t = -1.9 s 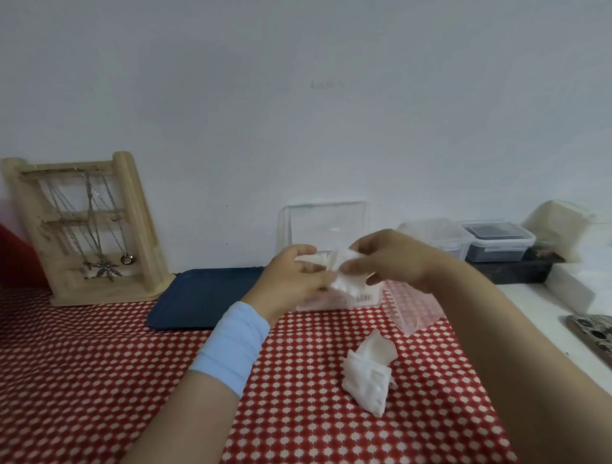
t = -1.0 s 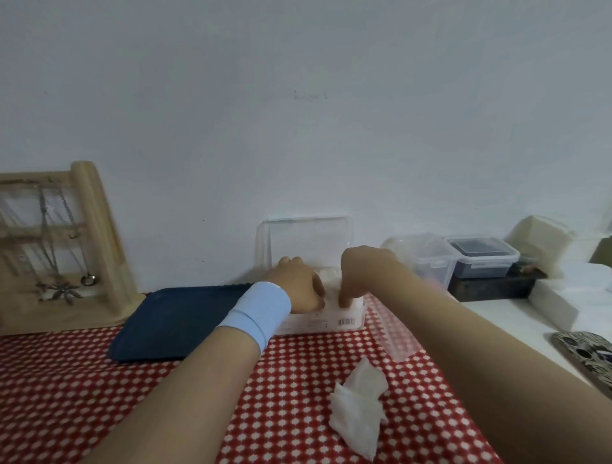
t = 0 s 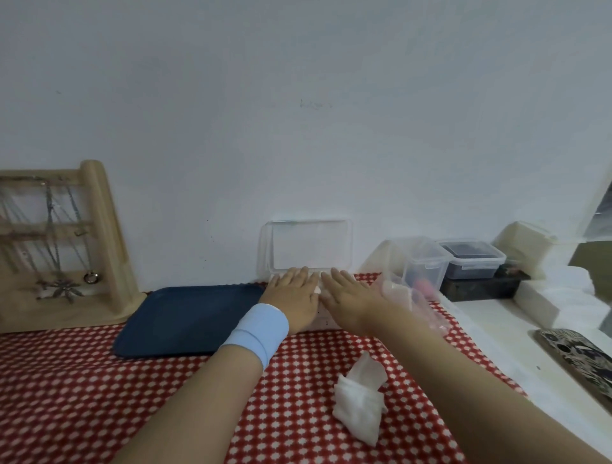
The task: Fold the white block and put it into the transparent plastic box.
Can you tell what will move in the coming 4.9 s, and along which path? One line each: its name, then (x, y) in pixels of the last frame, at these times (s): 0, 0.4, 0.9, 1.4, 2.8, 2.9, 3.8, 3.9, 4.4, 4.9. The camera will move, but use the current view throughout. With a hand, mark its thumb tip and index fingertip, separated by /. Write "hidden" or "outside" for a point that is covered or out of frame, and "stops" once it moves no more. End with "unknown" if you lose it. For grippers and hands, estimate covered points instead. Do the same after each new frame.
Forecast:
white cotton pad: hidden hidden (348, 345) (311, 326) (304, 326) (298, 326) (319, 334) (322, 334) (356, 257) (345, 285)
thin white cotton pad: (367, 370) (367, 370) (367, 370) (367, 370) (367, 370) (346, 369) hidden hidden hidden hidden
left hand: (313, 290)/(315, 270) (320, 291)/(317, 257) (344, 346)/(344, 357) (311, 327)/(311, 317) (304, 331)/(306, 322) (299, 331)/(300, 321) (322, 341)/(324, 323) (321, 348)/(318, 318) (339, 272)/(343, 278) (328, 296)/(328, 293)
right hand: (323, 293)/(323, 274) (357, 303)/(328, 299) (344, 340)/(342, 335) (314, 325)/(321, 335) (322, 318)/(335, 329) (336, 362)/(345, 349) (312, 330)/(311, 295) (313, 332)/(308, 310) (358, 257)/(363, 259) (348, 289)/(364, 285)

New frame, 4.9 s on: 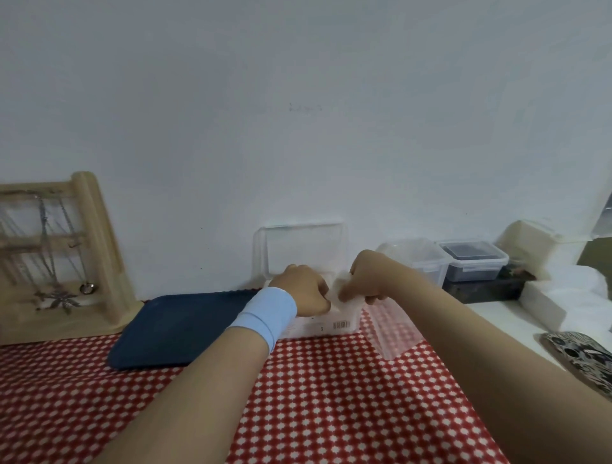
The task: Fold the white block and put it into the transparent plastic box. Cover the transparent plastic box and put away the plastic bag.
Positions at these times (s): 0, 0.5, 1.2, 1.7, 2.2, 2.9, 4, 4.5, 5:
transparent plastic box lid: (303, 248) (303, 248) (303, 248) (308, 250) (313, 282) (320, 291) (311, 291) stops
clear plastic zip bag: (395, 325) (395, 325) (395, 325) (395, 325) (395, 325) (395, 325) (256, 287) (149, 334) (121, 316)
left hand: (323, 303)/(324, 298) (327, 297)/(334, 296) (296, 295)/(291, 272) (262, 248)/(274, 241) (292, 283)/(295, 265) (305, 305)/(293, 292) (232, 244)/(244, 246) (122, 283)/(133, 274) (100, 283)/(100, 280)
right hand: (344, 295)/(360, 290) (333, 298)/(348, 292) (307, 297)/(321, 277) (346, 245)/(355, 227) (360, 288)/(336, 272) (341, 294)/(339, 280) (277, 259)/(283, 235) (224, 280)/(216, 257) (184, 283)/(198, 296)

